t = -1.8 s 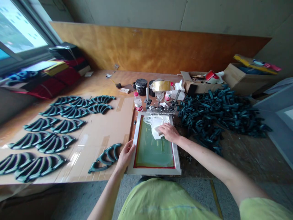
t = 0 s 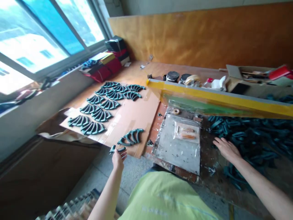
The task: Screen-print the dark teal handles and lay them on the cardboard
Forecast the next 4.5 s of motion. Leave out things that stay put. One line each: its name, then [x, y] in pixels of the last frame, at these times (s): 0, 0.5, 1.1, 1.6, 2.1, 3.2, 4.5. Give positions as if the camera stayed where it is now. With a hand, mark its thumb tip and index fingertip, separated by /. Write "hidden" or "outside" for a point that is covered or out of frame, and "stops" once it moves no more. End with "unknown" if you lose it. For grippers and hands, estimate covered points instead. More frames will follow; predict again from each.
screen printing frame: [213, 104] [213, 104] [213, 104] [213, 104] [213, 104] [174, 136] [173, 141]
small squeegee: hidden hidden hidden hidden [190, 104] [190, 104] [183, 119]
bunch of dark teal handles: [131, 137] [131, 137] [132, 135] [130, 131] [127, 103] [130, 105] [130, 105]
dark teal handle: [118, 150] [121, 143] [122, 140] [123, 134] [123, 105] hidden hidden
dark teal handle: hidden [199, 133] [183, 131] [175, 128] [172, 125] hidden hidden
left hand: [118, 149]/[124, 148] [122, 145]/[125, 149] [140, 137]/[132, 137] [138, 135]/[132, 134] [132, 109]/[129, 106] [155, 119]/[157, 120] [158, 133]/[156, 127]
right hand: [219, 147]/[213, 145] [202, 135]/[203, 135] [187, 134]/[184, 131] [185, 135]/[184, 132] [186, 136]/[187, 135] [207, 121]/[205, 116] [186, 124]/[182, 118]

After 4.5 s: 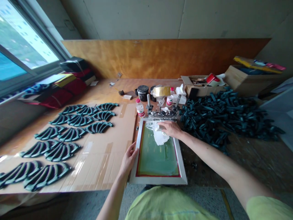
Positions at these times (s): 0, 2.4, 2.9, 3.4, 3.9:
screen printing frame: [158, 151] [158, 150] [158, 150] [158, 151] [160, 109]
small squeegee: [160, 126] [160, 119] [166, 133] [162, 121] hidden
left hand: [139, 149]/[136, 143] [140, 151]/[135, 145] [139, 151]/[137, 147] [137, 150]/[134, 143] [124, 111]/[132, 113]
right hand: [163, 131]/[158, 127] [163, 123]/[160, 117] [169, 136]/[166, 138] [164, 125]/[158, 117] [171, 136]/[171, 132]

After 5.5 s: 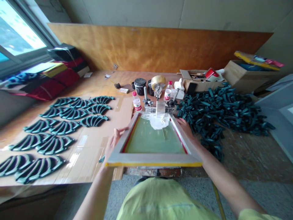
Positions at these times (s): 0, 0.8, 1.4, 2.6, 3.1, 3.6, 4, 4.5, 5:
screen printing frame: [155, 137] [153, 144] [153, 145] [153, 102] [153, 102] [154, 139] [153, 144] stops
small squeegee: [160, 108] [163, 131] [157, 113] hidden hidden [159, 109] [160, 117] [159, 127] [157, 113]
dark teal handle: hidden hidden hidden [204, 148] [160, 133] hidden hidden hidden hidden
left hand: [119, 130]/[127, 129] [134, 145]/[133, 141] [130, 142]/[130, 137] [100, 166]/[102, 173] [112, 127]/[115, 131] [118, 132]/[128, 131] [134, 147]/[132, 141] [133, 147]/[132, 142] [129, 143]/[129, 137]
right hand: [176, 123]/[172, 125] [164, 133]/[163, 135] [158, 117]/[153, 108] [206, 154]/[201, 153] [161, 135]/[160, 135] unknown

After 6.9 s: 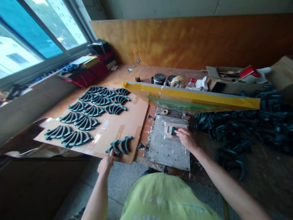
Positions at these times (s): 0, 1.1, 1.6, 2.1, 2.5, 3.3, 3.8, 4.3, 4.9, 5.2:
screen printing frame: [185, 101] [181, 118] [166, 142] [165, 141] [164, 142] [179, 105] [175, 101] stops
small squeegee: hidden [166, 110] [166, 110] [166, 129] [167, 132] hidden hidden hidden hidden hidden
dark teal handle: [175, 131] [171, 129] hidden hidden hidden [175, 130] [156, 143] [106, 159] [107, 153] [107, 149]
dark teal handle: hidden hidden hidden hidden hidden hidden hidden [221, 157] [199, 138] [195, 137]
right hand: [178, 134]/[174, 132] [170, 137]/[166, 133] [188, 115]/[188, 109] [178, 129]/[175, 130] [178, 132]/[173, 132] [189, 124]/[189, 122] [167, 150]/[163, 147] [223, 156]/[223, 154] [198, 142]/[200, 138] [194, 141]/[196, 137]

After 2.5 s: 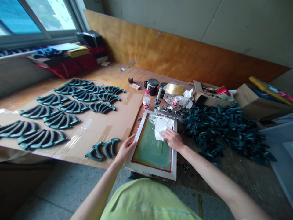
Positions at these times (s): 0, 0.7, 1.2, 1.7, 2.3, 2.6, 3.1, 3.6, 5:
screen printing frame: [154, 145] [177, 110] [176, 106] stops
dark teal handle: [114, 146] [114, 146] [114, 146] [114, 146] [114, 146] [114, 146] [120, 139] [119, 139] [105, 118]
dark teal handle: [107, 149] [107, 149] [107, 149] [107, 149] [107, 149] [107, 149] [113, 142] [112, 141] [99, 117]
dark teal handle: [99, 150] [99, 150] [99, 150] [99, 150] [99, 150] [99, 150] [105, 144] [104, 143] [94, 117]
dark teal handle: [92, 156] [92, 156] [92, 156] [92, 156] [92, 156] [92, 156] [96, 148] [95, 148] [87, 117]
dark teal handle: hidden [164, 134] [145, 146] [84, 165] [86, 157] [87, 153] [88, 154] [88, 153] [83, 119]
dark teal handle: hidden hidden hidden [201, 160] [185, 142] [182, 141] [180, 142] [181, 143] [173, 140]
left hand: [137, 141]/[135, 136] [137, 98]/[144, 104] [148, 145]/[150, 147] [85, 162]/[91, 164] [90, 154]/[91, 161] [101, 150]/[97, 152] [117, 145]/[115, 146] [117, 145]/[115, 145] [101, 124]/[97, 120]
right hand: [168, 135]/[163, 136] [178, 129]/[178, 127] [158, 153]/[154, 150] [203, 159]/[203, 158] [185, 146]/[186, 142] [181, 145]/[182, 142] [180, 147]/[181, 143] [180, 147]/[182, 143] [173, 142]/[173, 140]

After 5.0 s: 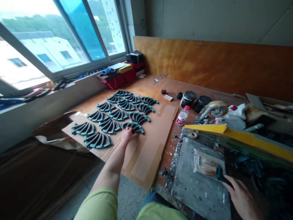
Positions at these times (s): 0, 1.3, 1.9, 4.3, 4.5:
screen printing frame: [243, 145] [199, 169] [195, 176] [221, 130] [221, 130]
small squeegee: hidden [216, 137] [211, 159] hidden hidden
dark teal handle: [132, 126] [135, 132] stops
dark teal handle: [128, 126] [132, 132] stops
dark teal handle: [124, 127] [128, 132] stops
dark teal handle: [223, 177] hidden hidden [154, 164] [154, 164]
dark teal handle: hidden hidden hidden [262, 190] [219, 170]
left hand: [137, 134]/[134, 130] [185, 153]/[185, 151] [179, 167]/[173, 156] unknown
right hand: [225, 182]/[222, 177] [229, 166]/[224, 158] [217, 163]/[212, 163] [265, 196]/[258, 189] [224, 178]/[219, 171]

